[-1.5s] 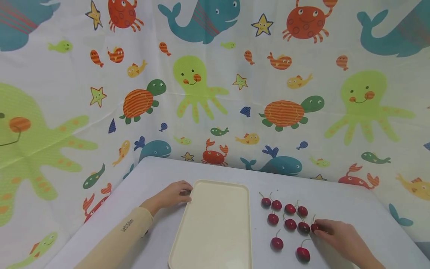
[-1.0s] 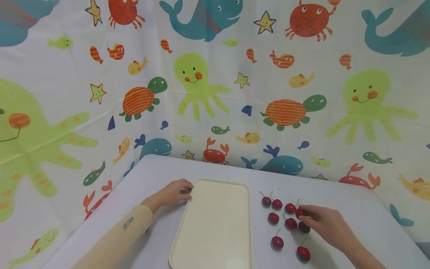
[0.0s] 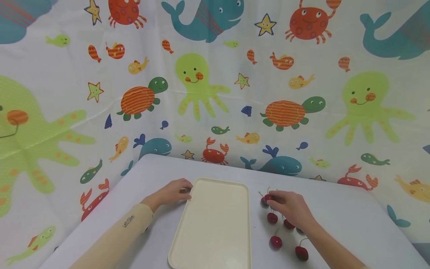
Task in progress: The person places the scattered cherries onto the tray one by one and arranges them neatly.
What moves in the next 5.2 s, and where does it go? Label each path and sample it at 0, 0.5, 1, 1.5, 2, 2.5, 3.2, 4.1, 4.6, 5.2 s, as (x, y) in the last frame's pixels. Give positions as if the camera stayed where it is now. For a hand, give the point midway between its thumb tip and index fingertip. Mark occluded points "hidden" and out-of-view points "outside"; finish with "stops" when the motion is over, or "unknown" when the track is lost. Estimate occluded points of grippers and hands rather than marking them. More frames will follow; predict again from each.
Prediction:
red cherry: (268, 198) (251, 191) (231, 187) (218, 186) (210, 185) (206, 190) stops
right hand: (265, 199) (246, 191) (227, 188) (213, 186) (204, 186) (201, 191) (203, 191) (227, 184) (248, 193) (266, 202)

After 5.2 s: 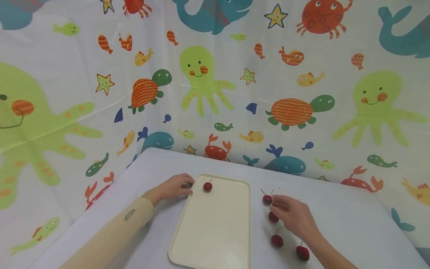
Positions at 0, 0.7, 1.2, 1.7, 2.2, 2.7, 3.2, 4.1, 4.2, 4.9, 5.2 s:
red cherry: (303, 253) (303, 253) (303, 253) (303, 253) (300, 251) (300, 249) (301, 245) (282, 215) (277, 210) (256, 193) (247, 189)
right hand: (268, 204) (282, 219) (291, 231) (296, 240) (298, 246) (295, 253) (295, 250) (278, 218) (274, 213) (252, 194) (244, 190)

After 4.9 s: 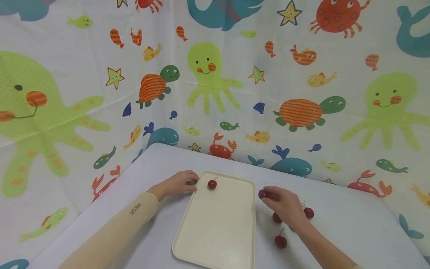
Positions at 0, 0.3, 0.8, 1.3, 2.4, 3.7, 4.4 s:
red cherry: (263, 194) (254, 190) (243, 192) (234, 193) (227, 190) stops
right hand: (259, 195) (251, 191) (239, 192) (228, 193) (221, 190) (239, 192) (259, 205)

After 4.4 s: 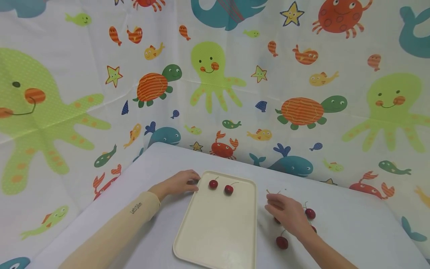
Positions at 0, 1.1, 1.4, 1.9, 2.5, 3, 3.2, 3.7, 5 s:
red cherry: (282, 242) (282, 242) (282, 242) (282, 242) (281, 242) (281, 240) (280, 239) (277, 227) (264, 202)
right hand: (262, 202) (281, 229) (282, 235) (279, 243) (278, 243) (276, 243) (275, 242) (273, 229) (260, 203)

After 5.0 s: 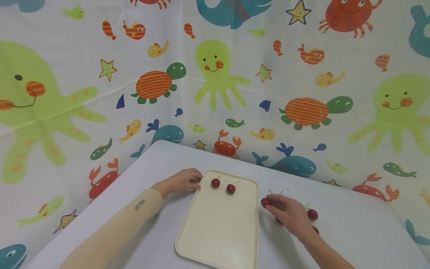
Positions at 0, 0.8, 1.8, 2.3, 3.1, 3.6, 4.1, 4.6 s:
red cherry: (266, 203) (256, 196) (247, 192) stops
right hand: (262, 203) (252, 196) (243, 192) (241, 192) (242, 191) (243, 190) (252, 190) (259, 195)

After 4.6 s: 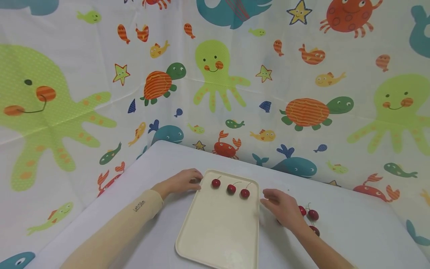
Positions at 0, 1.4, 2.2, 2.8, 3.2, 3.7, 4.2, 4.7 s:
dark red cherry: (315, 231) (315, 231) (315, 231) (315, 231) (312, 232) (312, 232) (312, 231) (306, 218)
right hand: (259, 197) (282, 217) (305, 224) (314, 229) (310, 234) (308, 234) (308, 232) (303, 220)

